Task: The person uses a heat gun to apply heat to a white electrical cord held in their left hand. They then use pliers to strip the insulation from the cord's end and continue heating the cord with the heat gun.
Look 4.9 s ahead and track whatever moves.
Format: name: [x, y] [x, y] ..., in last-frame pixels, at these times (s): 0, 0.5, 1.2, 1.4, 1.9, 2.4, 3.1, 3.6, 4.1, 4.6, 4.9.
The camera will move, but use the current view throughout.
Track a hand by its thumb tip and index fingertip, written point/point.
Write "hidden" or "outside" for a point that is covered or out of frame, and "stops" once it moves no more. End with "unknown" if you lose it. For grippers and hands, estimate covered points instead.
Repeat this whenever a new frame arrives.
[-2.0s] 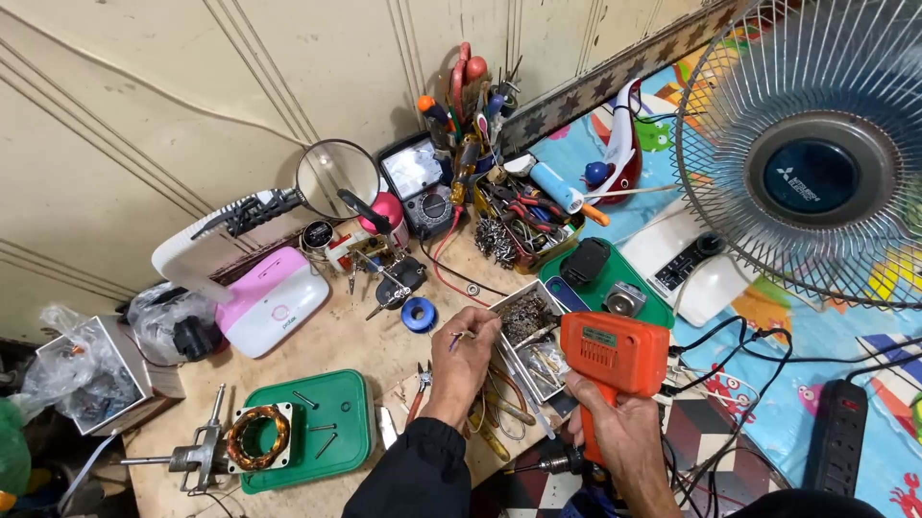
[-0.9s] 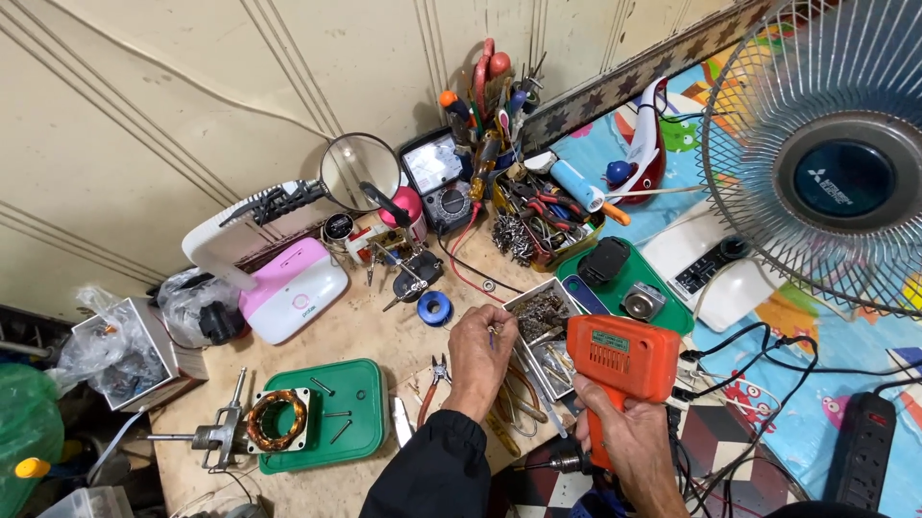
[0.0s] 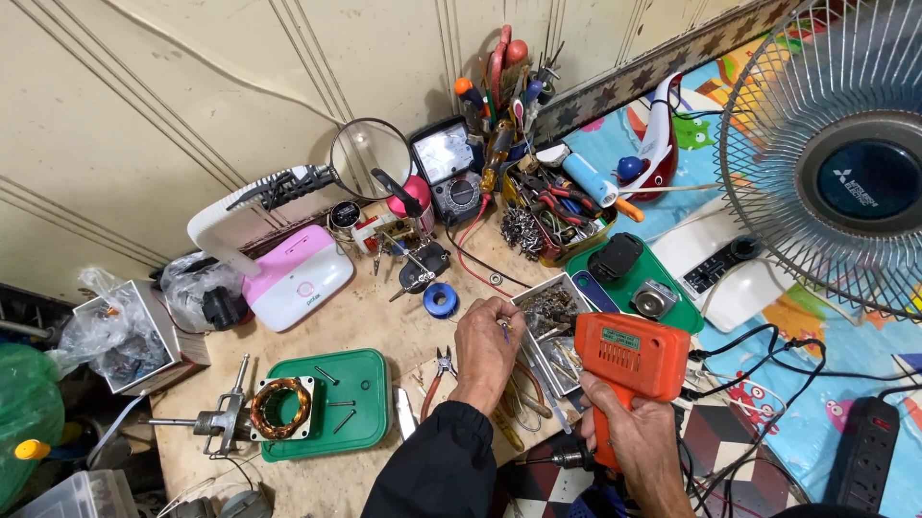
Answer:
orange soldering heat gun: [630, 361] [643, 360] [662, 366] [663, 363] [665, 362] [656, 364] [669, 383] [670, 404] [667, 413] [656, 410] [655, 404]
white electrical cord: [504, 325] [472, 348] [507, 338] [525, 334] [531, 327] [529, 327] [573, 444] [571, 445] [570, 456] [565, 450] [558, 453]
left hand: [516, 320]/[515, 321] [501, 331]/[482, 303] [514, 350]/[517, 349] [528, 346]/[533, 351] [532, 338]/[533, 333] [528, 338]/[528, 330] [582, 465]/[588, 445] [572, 458]/[571, 443] [565, 438]/[563, 429] [558, 421]/[566, 434] [548, 425]/[563, 426]
right hand: [585, 374]/[579, 398] [598, 371]/[590, 387] [613, 376]/[607, 373] [614, 374]/[604, 376] [612, 371]/[604, 381] [605, 373]/[604, 367] [587, 406]/[585, 414] [583, 432]/[583, 442] [580, 433]/[583, 442] [576, 431]/[578, 435] [576, 428]/[577, 423]

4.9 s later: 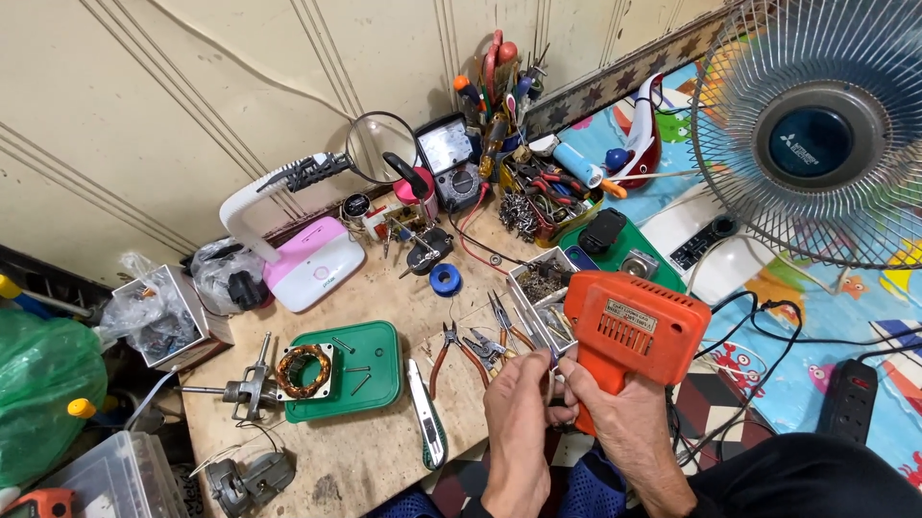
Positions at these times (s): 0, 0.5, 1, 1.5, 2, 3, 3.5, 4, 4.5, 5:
orange soldering heat gun: [632, 334] [636, 319] [649, 315] [629, 306] [618, 305] [621, 311] [621, 310] [624, 310] stops
white electrical cord: [552, 381] [554, 361] [544, 295] [538, 287] [537, 285] [535, 288] [535, 287] [535, 287] [535, 286] [518, 294]
left hand: [543, 358]/[555, 359] [556, 377]/[558, 366] [544, 305]/[540, 300] [537, 294]/[535, 291] [537, 294]/[534, 289] [534, 297]/[533, 290] [535, 296]/[532, 291] [534, 297]/[532, 292] [534, 295]/[533, 290] [520, 298]/[520, 291]
right hand: [566, 359]/[568, 357] [571, 338]/[572, 337] [596, 324]/[595, 339] [588, 320]/[591, 315] [580, 319]/[578, 336] [580, 324]/[574, 335] [579, 324]/[575, 340] [580, 323]/[575, 338] [587, 315]/[582, 326] [583, 318]/[577, 332]

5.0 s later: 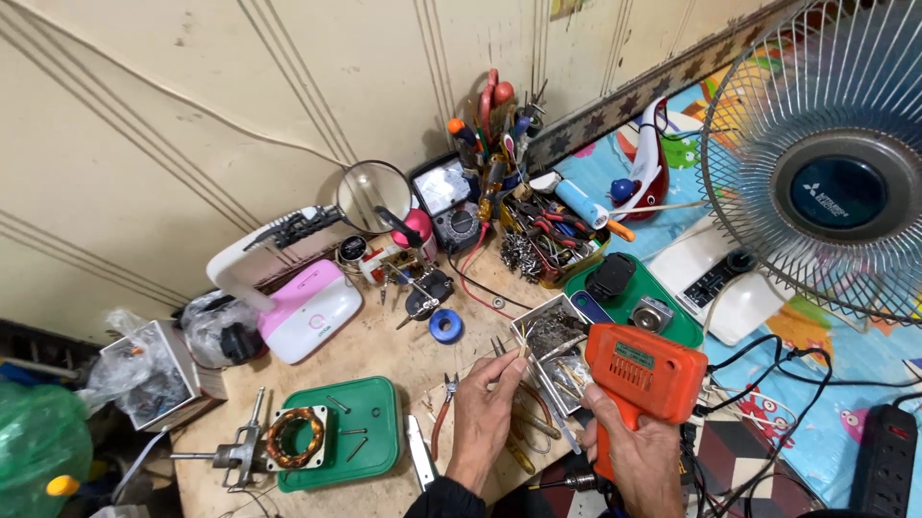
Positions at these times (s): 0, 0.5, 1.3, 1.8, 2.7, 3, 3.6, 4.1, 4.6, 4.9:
orange soldering heat gun: [643, 377] [666, 427] [645, 435] [637, 435] [637, 431] [640, 429] [637, 431] [640, 429] [610, 370] [567, 342]
white electrical cord: [520, 355] [492, 388] [484, 486] [480, 485] [479, 489] [479, 489] [478, 491] [477, 492] [440, 513] outside
left hand: [522, 362]/[522, 350] [492, 406]/[490, 382] [475, 416]/[501, 409] [473, 417]/[498, 411] [474, 418]/[501, 413] [474, 419]/[501, 414] [473, 419]/[500, 414] [474, 418]/[500, 415] [414, 460]/[439, 442] [406, 500]/[433, 472]
right hand: [591, 386]/[585, 400] [604, 443]/[598, 441] [586, 461]/[580, 486] [578, 464]/[575, 492] [579, 460]/[574, 487] [580, 458]/[575, 483] [579, 462]/[574, 485] [582, 457]/[572, 473] [576, 396]/[569, 415] [541, 361]/[541, 356]

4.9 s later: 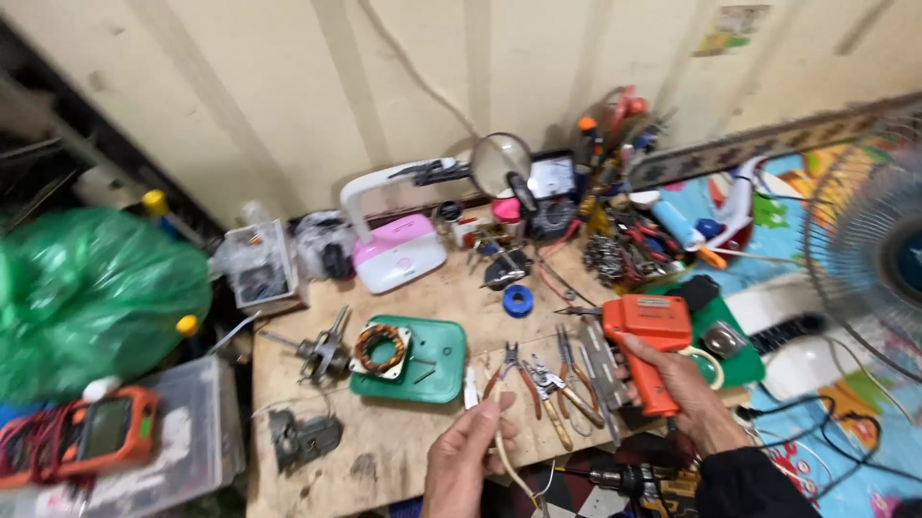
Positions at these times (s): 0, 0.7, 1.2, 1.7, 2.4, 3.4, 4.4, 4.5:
white electrical cord: [504, 456] [510, 442] [522, 430] [504, 422] [499, 433] [440, 456] [416, 428] [420, 427]
left hand: [493, 408]/[512, 398] [510, 454]/[514, 435] [521, 442]/[527, 415] [501, 433]/[511, 414] [499, 429]/[505, 425] [438, 438]/[450, 438] [418, 427]/[428, 427] [420, 427]/[430, 428]
right hand: [625, 337]/[618, 338] [580, 422]/[578, 405] [525, 408]/[528, 402] [512, 421]/[510, 409] [516, 418]/[511, 420] [500, 386]/[513, 383] [557, 409]/[579, 397] [557, 409]/[584, 392]

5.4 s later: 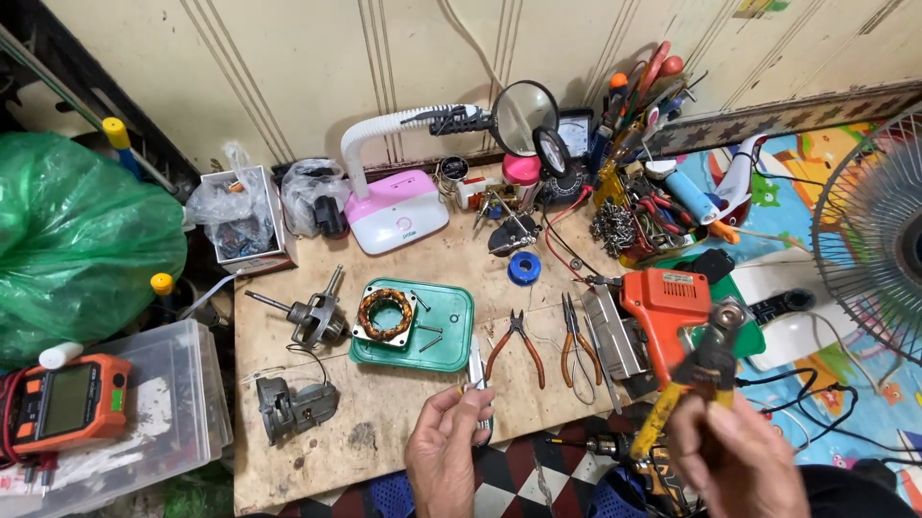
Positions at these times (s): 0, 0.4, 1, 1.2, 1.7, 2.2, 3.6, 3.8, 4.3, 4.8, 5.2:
white electrical cord: [473, 391] [501, 372] [522, 373] [523, 374] [520, 375] [516, 382] [506, 394] [487, 423] [534, 431] [578, 472] [570, 453]
yellow-handled wire stripping pliers: [702, 371] [590, 394] [560, 405] [556, 407] [555, 408] [552, 410] [535, 399] [582, 344] [572, 349] stops
left hand: [477, 390]/[472, 391] [508, 375]/[506, 375] [530, 378]/[523, 378] [530, 379]/[527, 378] [528, 378]/[521, 379] [527, 386]/[517, 387] [515, 379]/[510, 383] [491, 408]/[488, 411] [538, 411]/[526, 407] [586, 427]/[582, 426] [581, 428]/[579, 432]
right hand: [705, 412]/[685, 441] [572, 404]/[559, 406] [545, 418]/[537, 435] [543, 418]/[528, 420] [542, 424]/[545, 385] [548, 424]/[551, 399] [531, 414]/[532, 405] [573, 377]/[564, 369] [569, 373]/[567, 345] [607, 442]/[602, 413] [602, 432]/[597, 434]

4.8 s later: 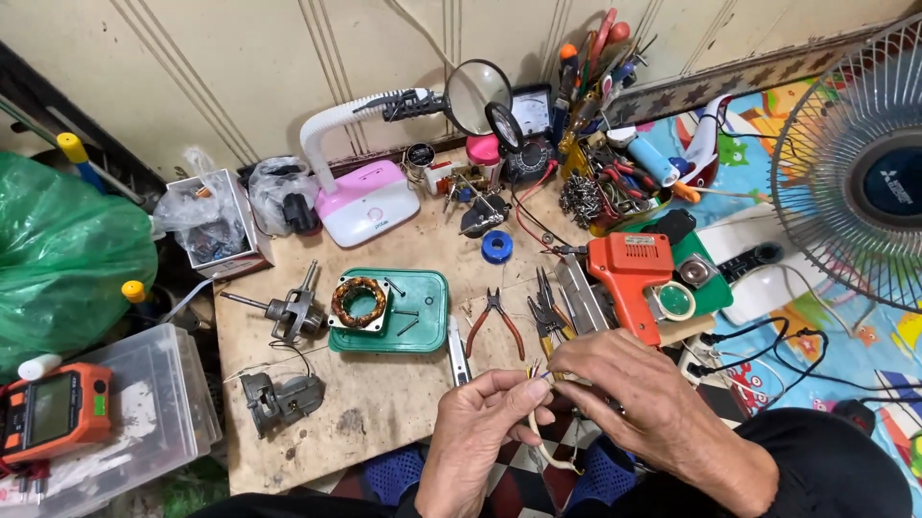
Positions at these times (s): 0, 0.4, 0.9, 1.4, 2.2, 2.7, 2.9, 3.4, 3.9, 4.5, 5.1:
orange soldering heat gun: [630, 268] [630, 268] [630, 268] [630, 268] [630, 268] [631, 266] [629, 258] [701, 282] [663, 282] [693, 308] [673, 305]
white electrical cord: [537, 427] [533, 413] [528, 382] [536, 386] [554, 385] [560, 344] [555, 344] [560, 371] [571, 338] [582, 286] [583, 282]
left hand: [545, 385]/[544, 387] [544, 389]/[544, 394] [538, 381]/[534, 391] [540, 384]/[535, 390] [554, 396]/[550, 384] [560, 359]/[554, 346] [557, 352]/[549, 340] [561, 350]/[542, 343] [573, 321]/[559, 309] [584, 278]/[576, 271] [587, 277]/[578, 268]
right hand: [558, 395]/[553, 368] [559, 388]/[557, 392] [542, 399]/[543, 392] [552, 382]/[551, 392] [570, 372]/[569, 390] [606, 290]/[641, 315] [614, 278]/[639, 286] [664, 314]/[664, 335] [635, 309]/[637, 317] [648, 323]/[647, 356] [634, 318]/[637, 319]

